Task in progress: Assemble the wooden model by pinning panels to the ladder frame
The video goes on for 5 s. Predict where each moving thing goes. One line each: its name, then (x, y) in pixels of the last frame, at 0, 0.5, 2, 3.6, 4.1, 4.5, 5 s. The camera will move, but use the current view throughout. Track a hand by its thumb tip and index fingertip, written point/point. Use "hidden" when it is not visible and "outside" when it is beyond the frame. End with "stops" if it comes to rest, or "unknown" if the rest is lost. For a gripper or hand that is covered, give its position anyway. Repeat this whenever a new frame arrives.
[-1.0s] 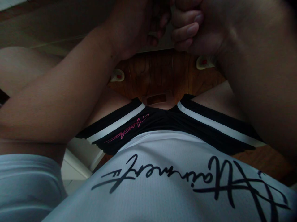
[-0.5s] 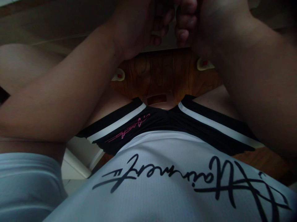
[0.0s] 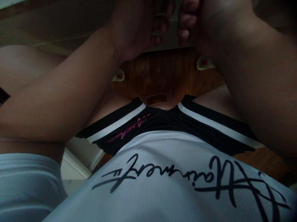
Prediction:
left hand: outside/(178, 2) outside/(175, 3) outside/(161, 6) unknown

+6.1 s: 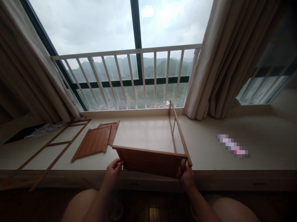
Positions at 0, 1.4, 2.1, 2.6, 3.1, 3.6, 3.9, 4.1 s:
wooden ladder frame with attached panel: (158, 163) (164, 163) (160, 162) (161, 162) (154, 162) (147, 160) stops
left hand: (124, 162)/(124, 161) (122, 162)/(123, 162) (123, 164)/(123, 164) (124, 163)/(124, 163) (119, 160)/(120, 159) (122, 161)/(117, 154) (126, 163)/(125, 157) (128, 164)/(128, 160)
right hand: (185, 163)/(180, 169) (184, 164)/(185, 166) (184, 161)/(182, 165) (183, 163)/(181, 166) (178, 163)/(173, 170) (170, 167)/(163, 169) (170, 167)/(163, 166) (174, 164)/(165, 165)

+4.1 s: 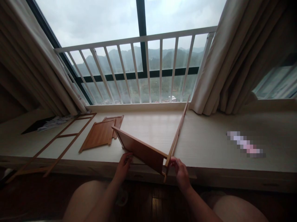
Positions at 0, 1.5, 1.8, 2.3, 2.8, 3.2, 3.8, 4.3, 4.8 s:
wooden ladder frame with attached panel: (149, 155) (143, 152) (143, 152) (142, 152) (142, 154) (137, 153) (136, 158) stops
left hand: (131, 158)/(132, 154) (154, 178)/(157, 185) (155, 178)/(156, 186) (153, 178)/(155, 178) (148, 178)/(150, 176) (142, 176)/(144, 173) (140, 179)/(141, 178) stops
right hand: (178, 160)/(169, 161) (168, 162)/(160, 161) (166, 163)/(160, 161) (165, 161)/(158, 162) (163, 162)/(157, 164) (166, 162)/(160, 159) (171, 160)/(165, 154) (172, 164)/(164, 151) (171, 161)/(164, 152)

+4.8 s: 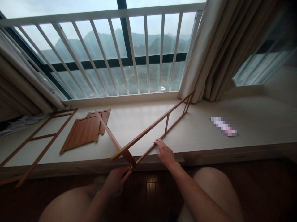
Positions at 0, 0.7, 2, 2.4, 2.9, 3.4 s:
wooden ladder frame with attached panel: (124, 152) (119, 134) (131, 126) (134, 123) (125, 117) (129, 111)
left hand: (130, 172)/(131, 170) (123, 163)/(123, 161) (138, 153)/(137, 153) (140, 149)/(139, 150) (128, 139)/(123, 139) (130, 138)/(126, 134)
right hand: (161, 150)/(155, 143) (161, 150)/(157, 146) (174, 147)/(170, 141) (175, 147)/(171, 141) (183, 148)/(178, 142) (191, 149)/(190, 144)

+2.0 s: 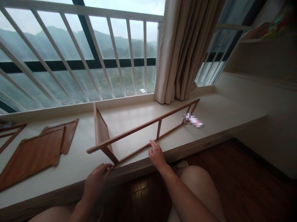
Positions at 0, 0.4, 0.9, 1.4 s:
wooden ladder frame with attached panel: (104, 137) (107, 133) (95, 128) (100, 120)
left hand: (112, 167)/(112, 167) (116, 163)/(116, 163) (100, 154)/(94, 154) (103, 152)/(99, 147)
right hand: (152, 150)/(148, 145) (153, 151)/(149, 145) (160, 150)/(156, 145) (167, 149)/(166, 144)

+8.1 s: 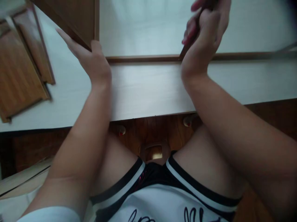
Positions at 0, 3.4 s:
right hand: (211, 9)/(193, 10) (214, 136)/(210, 135)

